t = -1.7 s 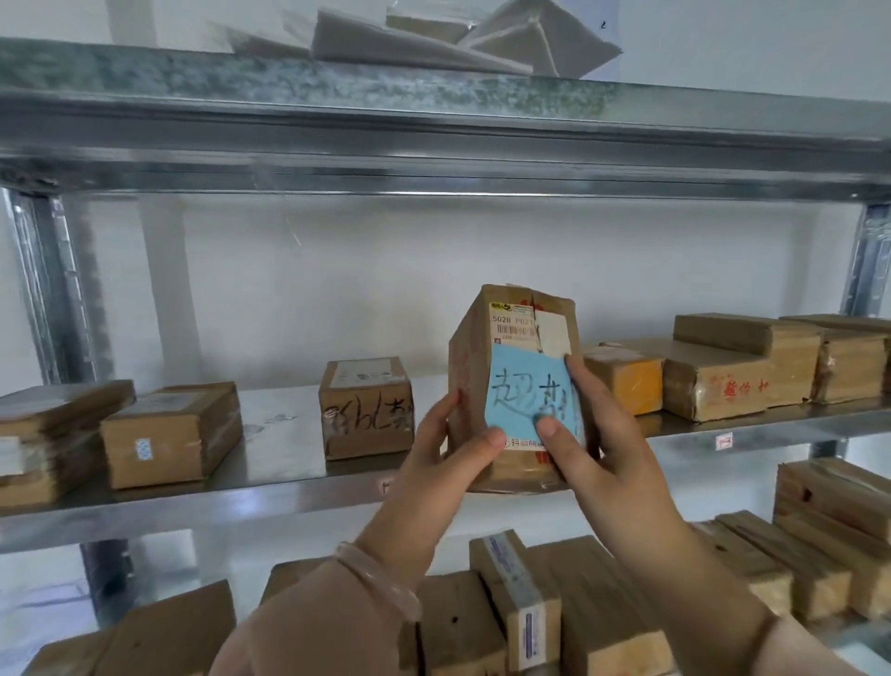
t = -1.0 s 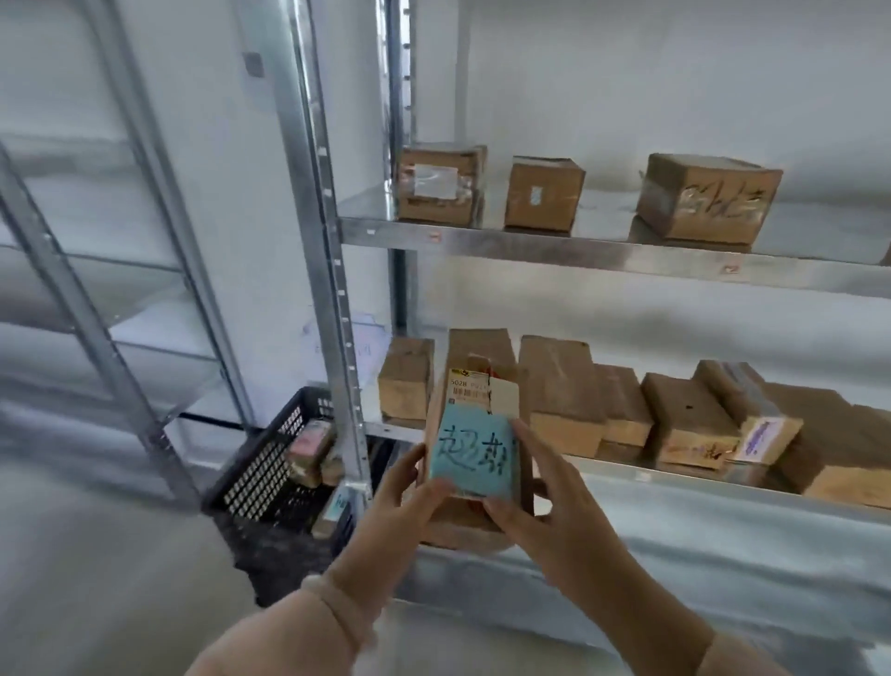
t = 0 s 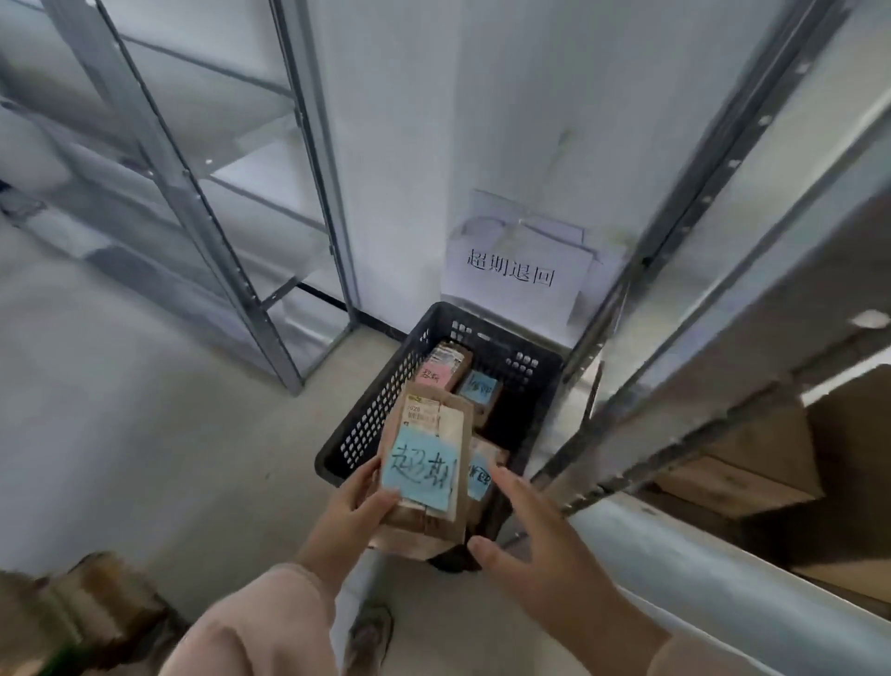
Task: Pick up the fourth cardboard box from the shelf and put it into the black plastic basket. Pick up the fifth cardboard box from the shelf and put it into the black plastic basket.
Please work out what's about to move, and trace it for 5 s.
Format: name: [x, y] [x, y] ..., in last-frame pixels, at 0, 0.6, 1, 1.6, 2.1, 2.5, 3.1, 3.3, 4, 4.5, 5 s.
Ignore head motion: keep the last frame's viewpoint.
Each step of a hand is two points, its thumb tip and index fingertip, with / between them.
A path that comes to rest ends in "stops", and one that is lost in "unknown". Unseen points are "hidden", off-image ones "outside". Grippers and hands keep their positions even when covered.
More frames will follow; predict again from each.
small cardboard box with blue note: [422, 470] [433, 435] [435, 453] [432, 453] [432, 453] hidden hidden hidden hidden hidden hidden
left hand: [401, 493]/[389, 460] [423, 442]/[421, 429] [417, 468]/[425, 438] [436, 470]/[433, 424] outside unknown
right hand: [468, 535]/[491, 458] [449, 427]/[466, 396] [458, 446]/[478, 424] [432, 484]/[457, 438] outside unknown

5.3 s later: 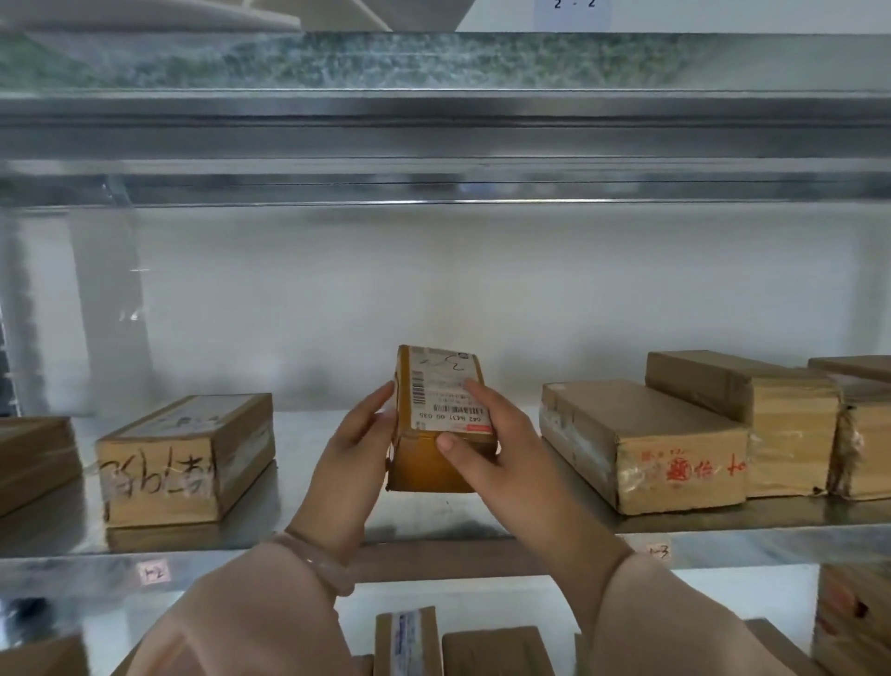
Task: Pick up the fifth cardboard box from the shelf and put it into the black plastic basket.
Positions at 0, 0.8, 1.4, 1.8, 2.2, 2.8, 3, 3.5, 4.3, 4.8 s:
small orange box: [440, 418] [392, 453] stops
flat cardboard box with red print and blue note: [643, 446] [643, 446] [659, 445] [677, 409] [661, 366] [608, 371] [619, 380] [638, 408] outside hidden
left hand: [393, 398]/[389, 373] [477, 428]/[450, 351] [640, 410]/[608, 385] [655, 437]/[608, 390] [592, 431]/[600, 385] [605, 413]/[570, 391] [584, 419]/[558, 389] [668, 441]/[557, 408] unknown
right hand: [442, 432]/[462, 377] [559, 435]/[568, 382] [723, 457]/[732, 402] [811, 440]/[753, 410] [776, 407]/[746, 355] [706, 419]/[686, 370] [707, 407]/[699, 355] [666, 491]/[694, 402] outside unknown

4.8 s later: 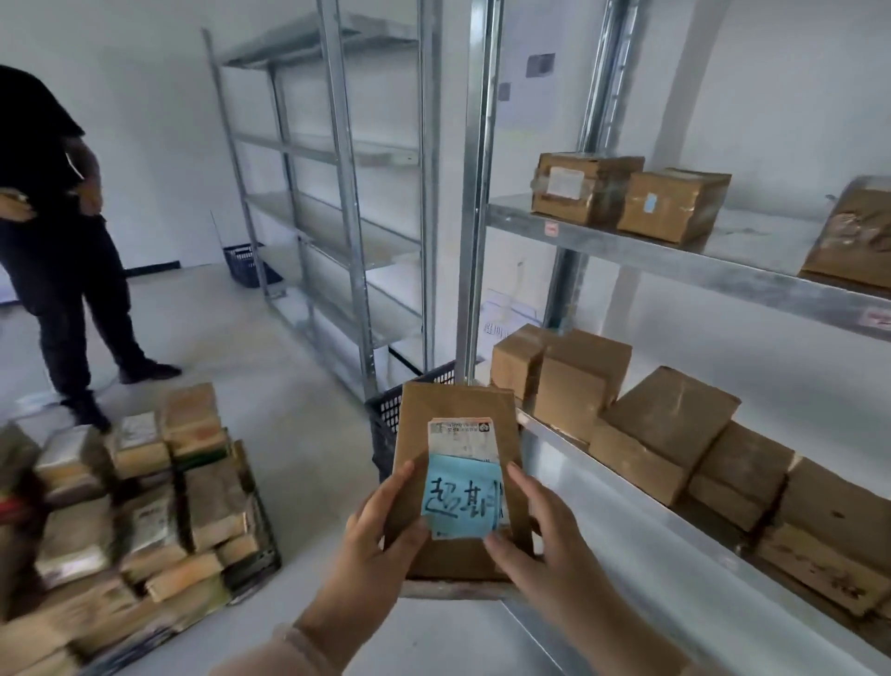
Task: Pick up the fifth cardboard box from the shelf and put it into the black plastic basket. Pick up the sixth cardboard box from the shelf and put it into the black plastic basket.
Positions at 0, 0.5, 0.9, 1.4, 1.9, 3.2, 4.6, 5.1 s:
flat cardboard box with red print and blue note: [458, 485] [393, 372] [387, 357] [410, 376] [436, 419] [388, 356] hidden hidden
left hand: [420, 526]/[416, 468] [368, 392]/[367, 357] [365, 373]/[367, 346] [395, 385]/[404, 370] [425, 434]/[438, 421] [545, 454]/[587, 413] unknown
right hand: [481, 531]/[509, 465] [406, 388]/[415, 352] [400, 366]/[414, 347] [408, 377]/[428, 366] [417, 406]/[436, 393] [524, 468]/[607, 447] unknown

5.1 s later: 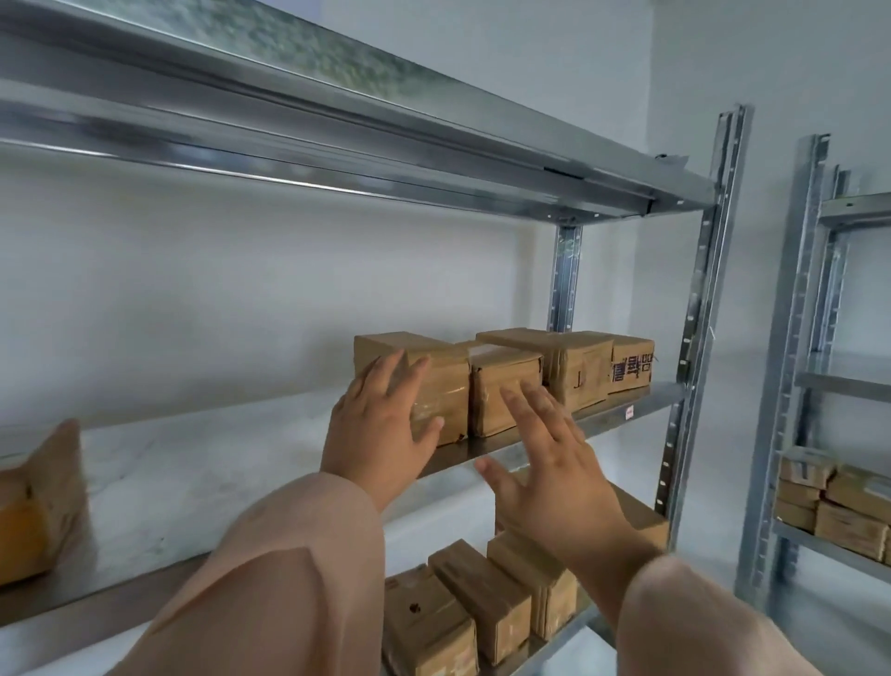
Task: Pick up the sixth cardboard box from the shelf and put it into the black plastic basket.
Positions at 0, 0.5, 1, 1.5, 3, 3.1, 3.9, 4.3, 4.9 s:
plain taped cardboard box: [415, 383] [414, 387] [378, 341] [348, 359] [263, 422] stops
worn cardboard box with pink note: [501, 383] [501, 383] [501, 383] [501, 383] [501, 383] [498, 381] [512, 342] [484, 350] [540, 391]
left hand: [437, 415]/[424, 355] [422, 384]/[412, 338] [393, 358]/[348, 321] [330, 368]/[320, 357] [493, 361]/[462, 327] [491, 375]/[466, 350] [505, 350]/[468, 343] [445, 381]/[443, 368] [567, 420]/[541, 393]
right hand: [482, 457]/[505, 381] [459, 396]/[470, 348] [479, 325]/[458, 318] [443, 347]/[435, 320] [527, 348]/[524, 322] [531, 358]/[528, 328] [541, 348]/[538, 325] [540, 360]/[536, 325] [571, 430]/[554, 372]

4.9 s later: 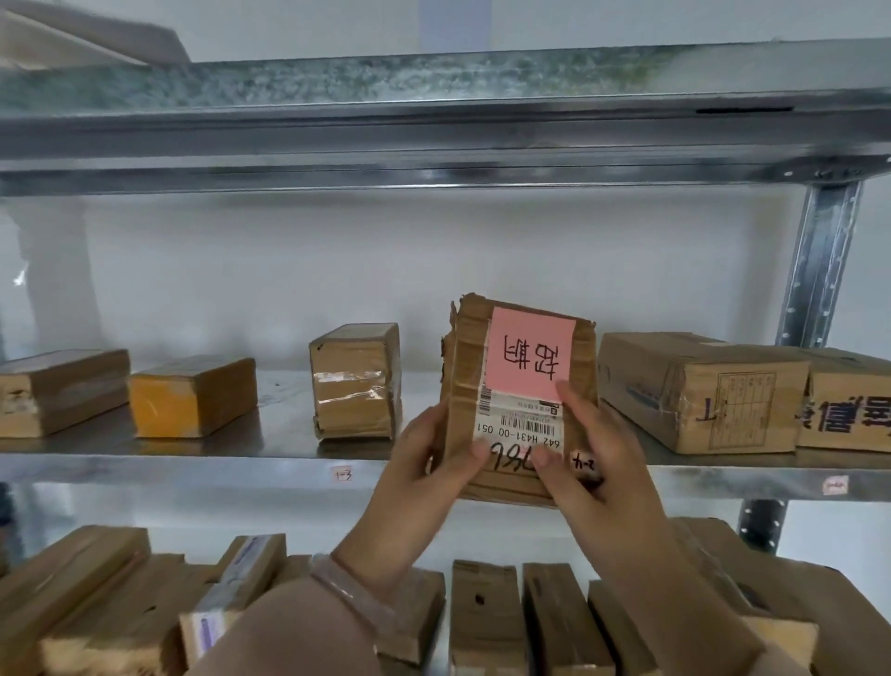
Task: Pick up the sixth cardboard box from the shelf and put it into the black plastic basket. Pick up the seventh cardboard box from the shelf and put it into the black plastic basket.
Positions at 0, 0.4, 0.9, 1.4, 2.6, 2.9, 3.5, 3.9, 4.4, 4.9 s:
worn cardboard box with pink note: [519, 400] [211, 644] outside outside outside outside outside outside outside hidden
left hand: [493, 436]/[495, 401] outside/[201, 601] outside outside outside outside outside outside outside outside
right hand: [538, 456]/[555, 382] outside/[302, 578] outside outside outside outside outside outside outside outside

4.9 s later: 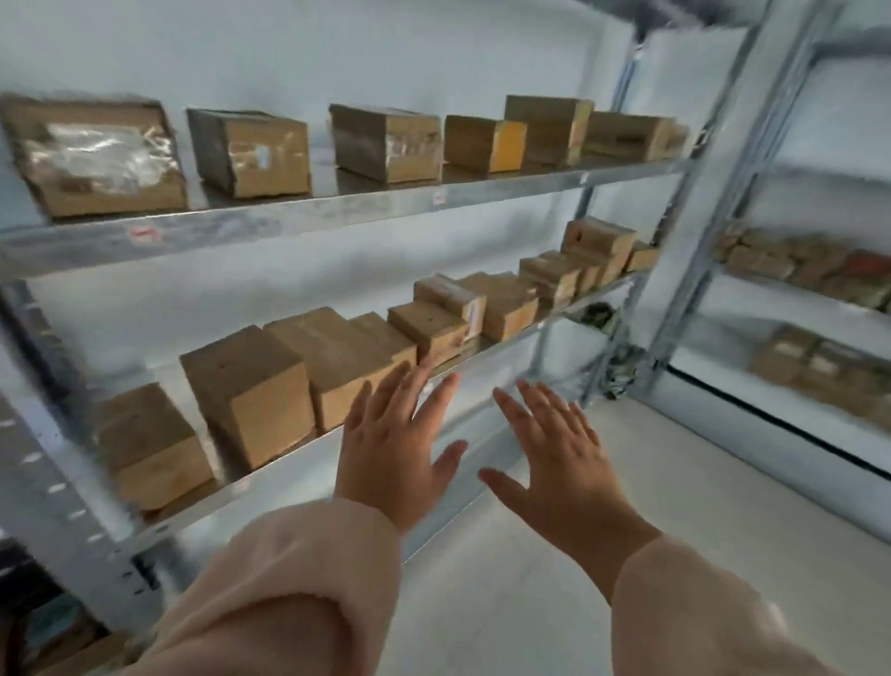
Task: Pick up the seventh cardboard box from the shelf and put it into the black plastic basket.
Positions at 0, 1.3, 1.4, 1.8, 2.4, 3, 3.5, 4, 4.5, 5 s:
long cardboard box printed CWS: [626, 135] [626, 135] [626, 135] [626, 135] [626, 135] [640, 128] [676, 109] [689, 95] [688, 103] [660, 123]
left hand: [463, 440]/[449, 375] [704, 187]/[708, 152] [707, 183]/[711, 149] [700, 162]/[698, 134] [668, 131]/[661, 108] [662, 136]/[653, 115] [702, 110]/[679, 102] [679, 108]/[686, 91] [681, 109]/[657, 96] [643, 109]/[621, 106]
right hand: [479, 464]/[500, 381] [731, 189]/[758, 154] [732, 182]/[754, 149] [721, 160]/[733, 135] [680, 136]/[690, 119] [693, 112]/[681, 108] [707, 105]/[682, 101] [702, 113]/[698, 95] [688, 116]/[688, 95] [654, 121]/[645, 107]

